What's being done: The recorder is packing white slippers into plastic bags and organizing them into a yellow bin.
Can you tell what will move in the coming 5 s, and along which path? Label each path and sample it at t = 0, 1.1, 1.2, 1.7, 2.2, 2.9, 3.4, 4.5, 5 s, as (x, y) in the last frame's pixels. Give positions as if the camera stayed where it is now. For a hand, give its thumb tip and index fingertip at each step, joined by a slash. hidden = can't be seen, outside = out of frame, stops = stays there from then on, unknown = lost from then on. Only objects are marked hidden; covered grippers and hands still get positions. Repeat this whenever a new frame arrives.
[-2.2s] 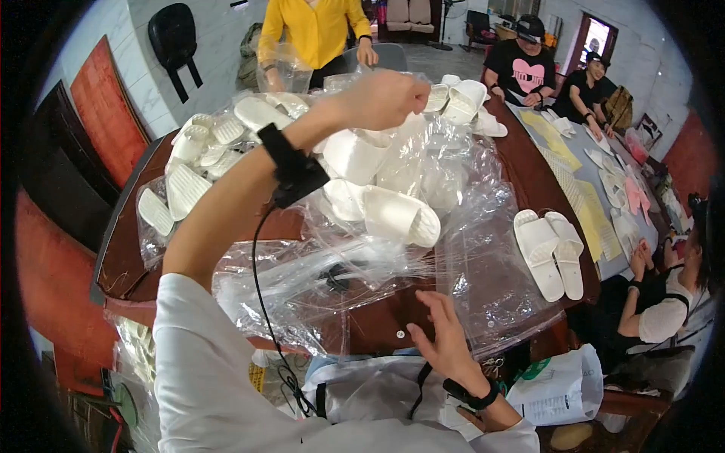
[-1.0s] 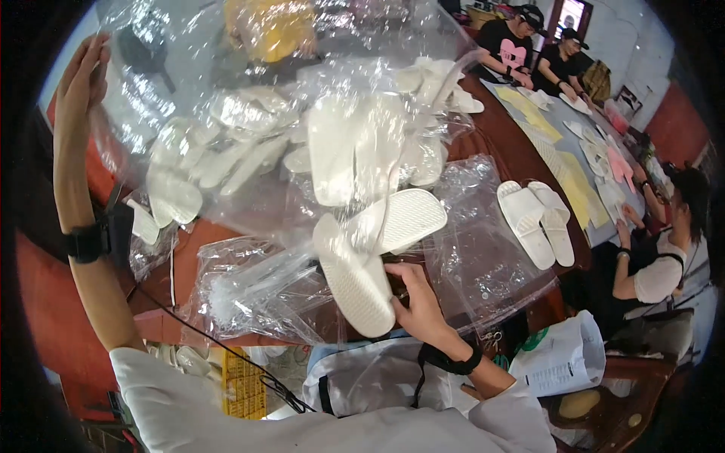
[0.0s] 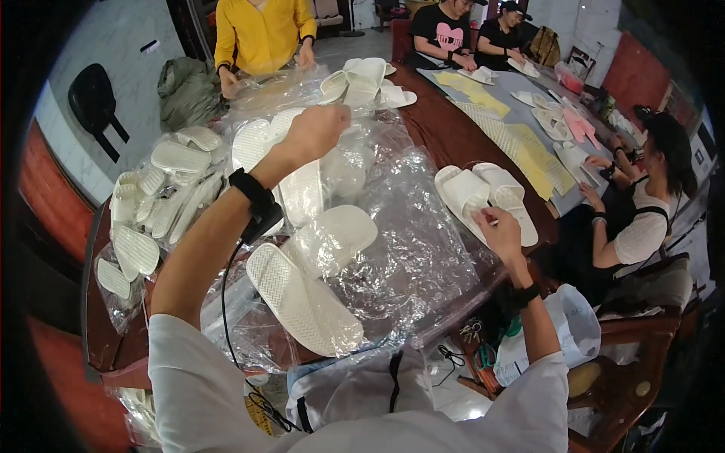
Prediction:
clear plastic bag: (368, 238) (423, 239) (421, 239) (413, 237) (417, 233) (430, 223) (411, 237) stops
white slipper: (304, 300) (304, 300) (304, 300) (304, 300) (304, 300) (304, 300) (307, 300) (273, 320) (268, 315)
white slipper: (331, 241) (331, 241) (331, 241) (331, 241) (331, 241) (331, 241) (324, 244) (330, 302) (330, 302)
thin clear plastic tie: hidden hidden hidden hidden hidden hidden hidden (328, 232) (331, 322)
left hand: (344, 123)/(342, 123) (389, 142)/(381, 144) (385, 140)/(375, 142) (373, 188)/(383, 175) (378, 203)/(383, 169) (308, 237)/(320, 216) (294, 294)/(315, 268) (270, 339)/(262, 309) (276, 344)/(274, 318)
right hand: (475, 215)/(484, 215) (464, 217)/(467, 215) (461, 226)/(466, 220) (396, 262)/(419, 212) (410, 237)/(416, 215) (395, 251)/(403, 223) (381, 240)/(356, 225) (327, 234)/(330, 229) (346, 340)/(348, 330)

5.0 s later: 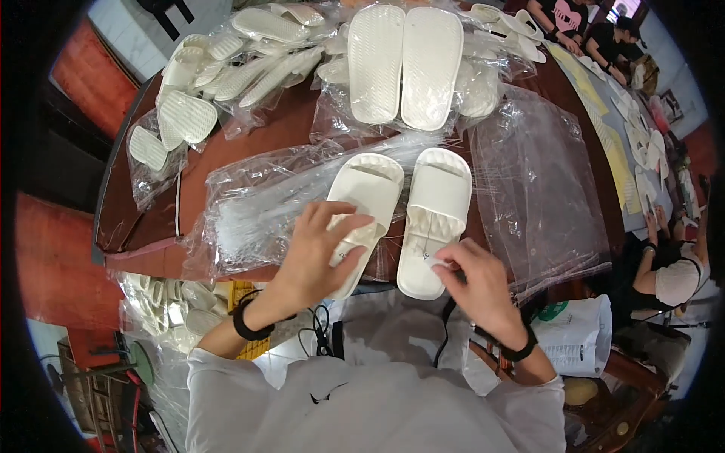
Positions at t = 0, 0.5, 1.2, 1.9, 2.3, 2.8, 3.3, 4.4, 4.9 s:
thin clear plastic tie: (428, 243) (413, 259) (423, 264) (417, 264) (418, 258) (419, 257) (398, 239) (388, 248) (399, 260)
left hand: (356, 253)/(368, 221) (401, 261)/(409, 250) (403, 269)/(417, 259) (401, 266)/(410, 263) (398, 260)/(407, 256) (398, 265)/(408, 258) (351, 252)/(354, 236) (362, 262)/(374, 235) (384, 277)/(391, 264)
right hand: (439, 269)/(446, 258) (417, 266)/(432, 258) (426, 273)/(434, 268) (420, 270)/(426, 266) (425, 265)/(429, 256) (422, 265)/(428, 258) (445, 249)/(453, 248) (403, 272)/(405, 268) (415, 266)/(422, 257)

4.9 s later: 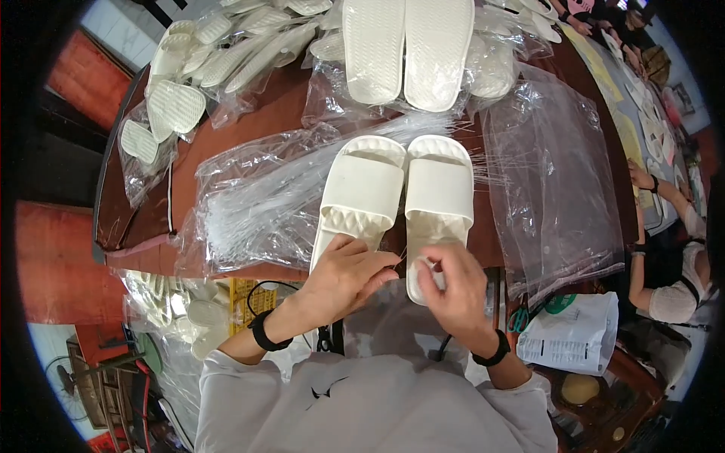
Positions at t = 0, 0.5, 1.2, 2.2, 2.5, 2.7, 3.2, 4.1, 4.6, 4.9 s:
white slipper: (358, 207) (358, 207) (358, 207) (358, 207) (358, 207) (358, 207) (358, 207) (439, 246) (614, 238) (616, 188)
white slipper: (438, 215) (438, 215) (438, 215) (438, 215) (438, 215) (438, 215) (438, 215) (501, 197) (644, 226) (644, 190)
thin clear plastic tie: (402, 258) (403, 255) (431, 262) (430, 249) (429, 247) (429, 247) hidden hidden hidden hidden
left hand: (386, 276)/(393, 263) (389, 287)/(395, 277) (416, 264)/(424, 259) (417, 254)/(422, 248) (417, 250)/(420, 248) (417, 249)/(421, 247) (357, 231)/(359, 200) (365, 252)/(355, 206) (529, 263)/(556, 221) (533, 234)/(548, 194)
right hand: (419, 265)/(428, 256) (429, 243)/(439, 239) (433, 270)/(441, 265) (431, 255)/(437, 252) (432, 253)/(438, 250) (431, 253)/(436, 250) (451, 257)/(456, 229) (459, 252)/(468, 232) (636, 231)/(630, 253) (634, 180)/(633, 196)

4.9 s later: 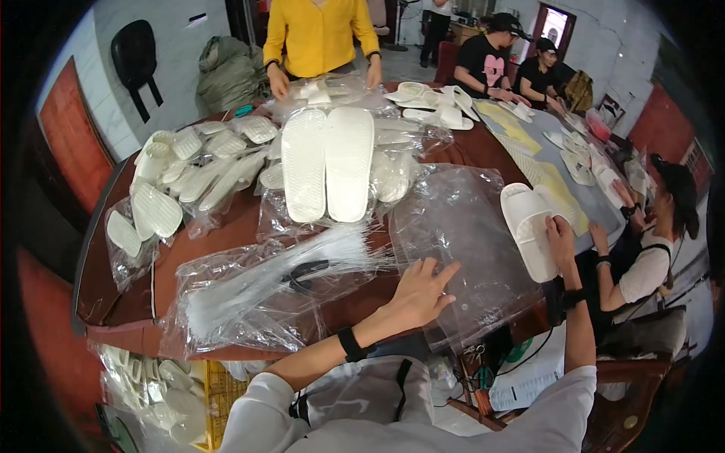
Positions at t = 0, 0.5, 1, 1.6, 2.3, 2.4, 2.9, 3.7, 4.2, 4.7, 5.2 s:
white slipper: (529, 232) (512, 233) (512, 233) (512, 233) hidden hidden hidden hidden hidden hidden hidden
white slipper: (557, 221) (538, 225) (538, 225) (538, 225) hidden hidden hidden hidden hidden hidden hidden
clear plastic bag: (323, 176) (323, 176) (323, 176) (327, 172) (330, 170) (330, 169) (321, 255) (292, 287) (304, 288) (306, 288) (264, 226)
white slipper: (304, 164) (304, 164) (304, 164) (307, 164) (306, 166) (306, 168) (342, 244) (278, 281) (278, 283) (282, 288) (273, 313)
white slipper: (349, 164) (349, 164) (349, 164) (351, 161) (344, 156) (344, 155) (305, 291) (330, 308) (329, 298) (333, 298) (309, 249)
left hand: (449, 297)/(455, 262) (436, 304)/(436, 265) (433, 310)/(423, 277) (334, 234)/(335, 218) (312, 154)/(308, 154) (306, 146)/(302, 147) (235, 181)/(251, 178) (222, 318)/(242, 312) (296, 204)/(294, 179) (324, 214)/(319, 209) (224, 112)/(230, 109)
right hand: (548, 217)/(552, 231) (469, 252)/(478, 226) (427, 281)/(432, 246) (402, 325)/(397, 302) (393, 320)/(388, 296) (392, 319)/(389, 293) (390, 278)/(385, 256) (345, 255)/(347, 236) (347, 318)/(343, 288) (364, 317)/(364, 291) (365, 314)/(367, 291)

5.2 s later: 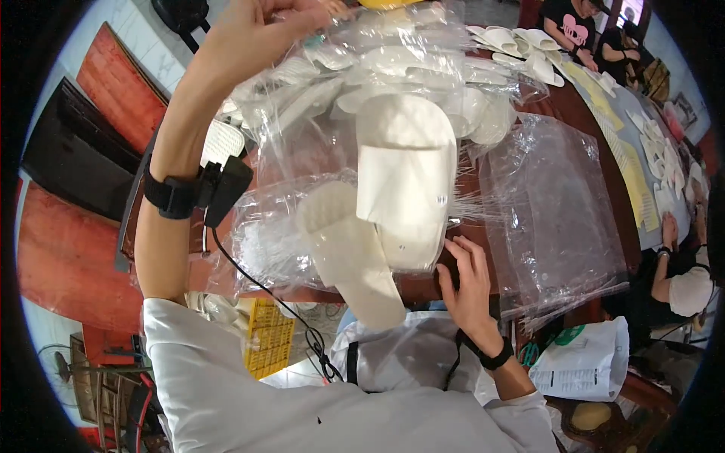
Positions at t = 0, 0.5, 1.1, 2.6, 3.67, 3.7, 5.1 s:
clear plastic bag: (362, 147) (312, 83) (253, 198) (372, 273) (385, 232) (386, 232) (367, 218)
white slipper: (351, 255) (364, 281) (360, 235) stops
white slipper: (406, 183) (391, 187) stops
left hand: (307, 18)/(313, 18) outside/(234, 6) (100, 125)/(118, 110) (298, 178)/(300, 188) (281, 177)/(288, 186) (281, 178)/(288, 187) (258, 181)/(263, 182)
right hand: (443, 266)/(451, 240) (397, 295)/(399, 264) (385, 217)/(388, 211) (486, 191)/(476, 192) (401, 342)/(406, 326) (396, 342)/(401, 330) (485, 288)/(492, 268)

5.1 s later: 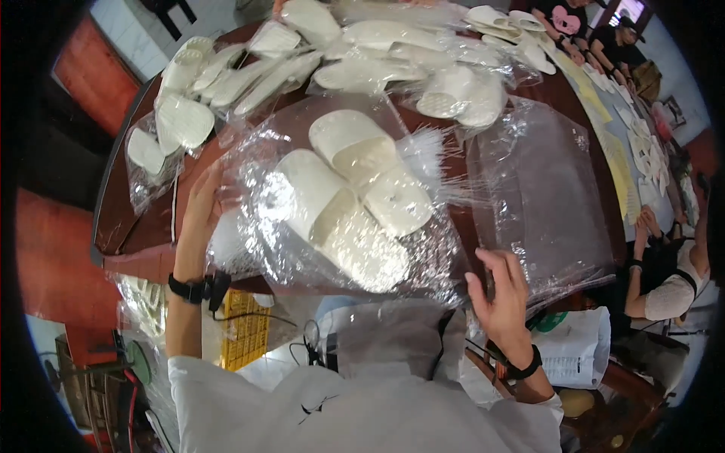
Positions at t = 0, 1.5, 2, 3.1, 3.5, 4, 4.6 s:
clear plastic bag: (340, 204) (562, 194) (545, 193) (527, 196) stops
left hand: (221, 168)/(228, 168) (520, 132)/(517, 128) (517, 143)/(504, 126) (321, 215)/(315, 148) (345, 206)/(329, 128) (337, 200)/(339, 136) (349, 198)/(365, 160)
right hand: (469, 280)/(476, 259) (569, 227)/(592, 205) unknown

